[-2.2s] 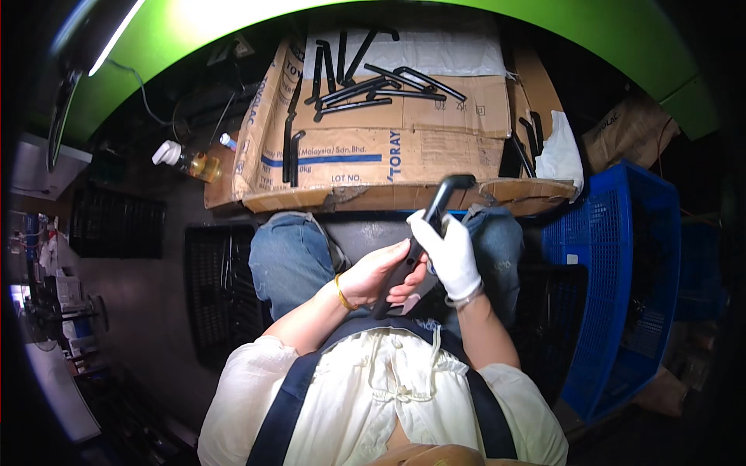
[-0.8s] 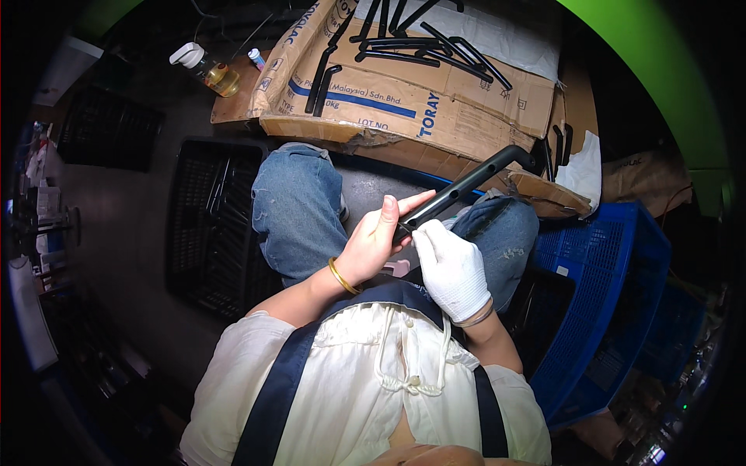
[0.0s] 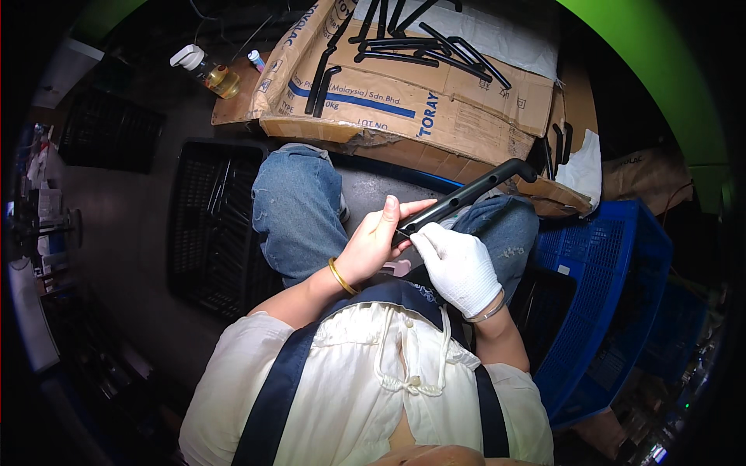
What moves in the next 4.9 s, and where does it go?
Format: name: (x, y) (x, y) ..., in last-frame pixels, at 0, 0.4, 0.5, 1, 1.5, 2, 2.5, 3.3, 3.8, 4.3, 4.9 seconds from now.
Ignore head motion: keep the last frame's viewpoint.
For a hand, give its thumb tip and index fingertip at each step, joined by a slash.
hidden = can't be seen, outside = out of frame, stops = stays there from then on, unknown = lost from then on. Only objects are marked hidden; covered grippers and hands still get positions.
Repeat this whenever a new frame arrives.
black bent plastic handle: (460, 198) (461, 198) (460, 195) (443, 177) (442, 175) (430, 172) (436, 170) (425, 168) (422, 167) (423, 167) (434, 201)
slim black utility knife: (407, 234) (408, 236) (409, 233) (447, 201) (451, 196) (423, 224) (420, 224) (414, 223) (415, 223) (414, 222) (508, 180)
left hand: (396, 194)/(431, 206) (394, 191)/(430, 205) (391, 189)/(428, 203) (411, 211)/(422, 194) (417, 215)/(429, 206) (413, 218)/(417, 191) (412, 220)/(414, 192) (407, 219)/(406, 194) (405, 218)/(406, 195) (406, 220)/(402, 193) (399, 232)/(405, 228)
right hand: (421, 248)/(420, 242) (421, 250)/(418, 241) (421, 249)/(418, 241) (433, 215)/(433, 209) (435, 200)/(424, 196) (427, 231)/(431, 235) (424, 232)/(426, 236) (413, 235)/(417, 238) (415, 235)/(418, 238) (412, 236)/(416, 239) (491, 186)/(491, 175)

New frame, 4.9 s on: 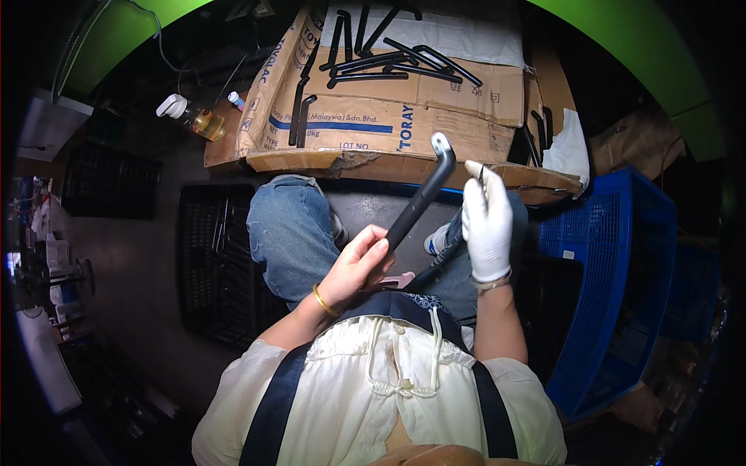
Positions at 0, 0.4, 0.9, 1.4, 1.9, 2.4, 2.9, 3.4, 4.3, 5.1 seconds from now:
black bent plastic handle: (414, 210) (371, 263) (388, 236) (391, 237) (391, 236) (396, 218) (375, 235) (371, 218) (360, 240) (357, 224)
slim black utility knife: (481, 176) (449, 203) (408, 237) (405, 237) (404, 239) (425, 222) (405, 237) (379, 249) hidden hidden
left hand: (384, 244)/(390, 240) (382, 241)/(395, 229) (394, 235)/(405, 222) (398, 243)/(405, 228) (396, 240)/(404, 230) (391, 220)/(392, 206) (376, 248)/(378, 246) (376, 252)/(374, 243) (349, 240)/(370, 244) (326, 183)/(355, 186)
right hand: (464, 185)/(465, 175) (401, 225)/(396, 219) (414, 244)/(412, 240) (412, 246)/(411, 244) (411, 247)/(413, 246) (397, 229)/(406, 209) (401, 246)/(399, 242) (385, 259)/(386, 259) (369, 233)/(373, 232) (381, 282)/(398, 279)

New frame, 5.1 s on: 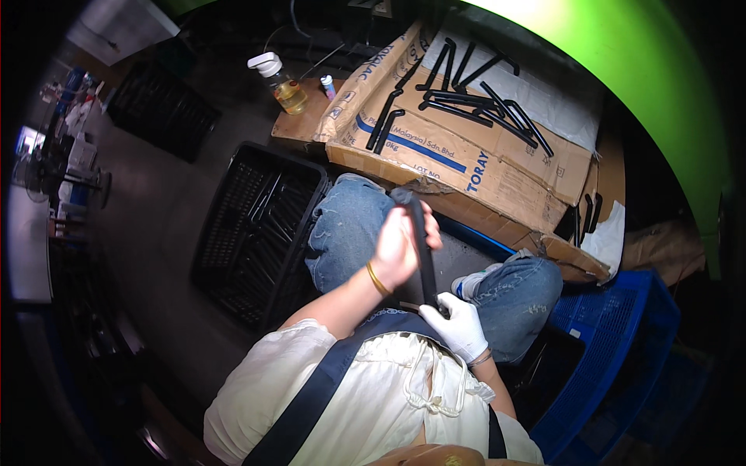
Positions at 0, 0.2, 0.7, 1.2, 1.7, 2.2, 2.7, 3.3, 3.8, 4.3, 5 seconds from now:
black bent plastic handle: (422, 248) (545, 258) hidden hidden hidden hidden hidden hidden hidden hidden hidden
black bent plastic handle: (385, 132) (385, 132) (385, 132) (390, 120) (479, 123) (368, 143) (338, 122) (340, 122) (338, 120) (379, 123) (571, 229)
slim black utility knife: hidden hidden hidden hidden (570, 345) (613, 342) (604, 362) (586, 356) (577, 360) (587, 375) (508, 248)
left hand: (406, 201)/(432, 214) (441, 250)/(448, 250) (383, 141)/(376, 133) (360, 139)/(359, 130) (413, 114)/(409, 119) (318, 124)/(319, 131) (302, 110)/(308, 112) (303, 110)/(309, 112) (302, 110)/(310, 111) (323, 116)/(330, 115) (464, 238)/(463, 228)
right hand: (425, 308)/(438, 310) (507, 294)/(504, 304) (489, 386)/(482, 396) (465, 383)/(460, 391) (567, 338)/(568, 332) (620, 330)/(625, 318) (619, 350)/(626, 340) (605, 355)/(611, 347) (597, 364)/(603, 357) (613, 386)/(621, 378) (504, 238)/(499, 231)

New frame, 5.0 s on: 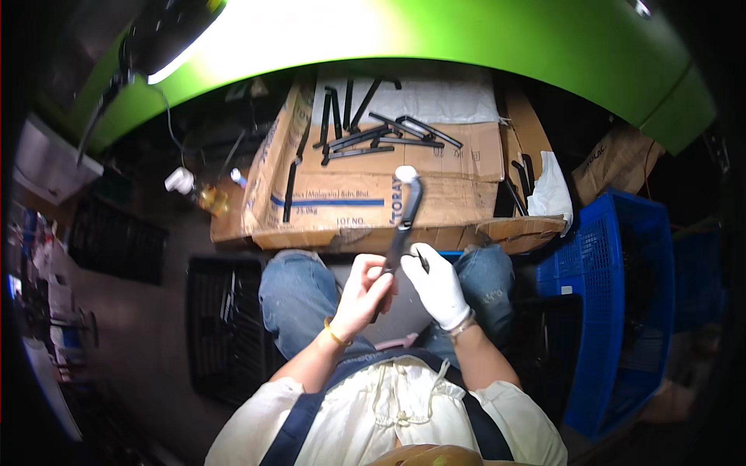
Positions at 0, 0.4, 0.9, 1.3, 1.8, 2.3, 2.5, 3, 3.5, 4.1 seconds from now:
black bent plastic handle: (399, 239) (411, 250) (387, 250) (404, 259) (403, 261) (407, 267) (409, 267) (404, 263) (391, 249) (363, 240)
slim black utility knife: (423, 261) (429, 249) (410, 288) (377, 303) (373, 303) (372, 308) (373, 308) (381, 298) (401, 263) (376, 294)
left hand: (381, 272)/(379, 262) (390, 311)/(400, 284) (345, 274)/(372, 264) (346, 281)/(381, 275) (347, 282)/(382, 276) (349, 284)/(384, 282) (351, 285)/(384, 282) (346, 281)/(383, 280) (366, 291)/(381, 271) (363, 299)/(357, 261)
right hand: (413, 255)/(409, 250) (410, 245)/(402, 251) (409, 296)/(407, 294) (386, 311)/(387, 310) (379, 309)/(383, 310) (381, 311)/(385, 314) (383, 312)/(388, 315) (376, 309)/(382, 306) (377, 264)/(388, 269) (384, 296)/(384, 293)

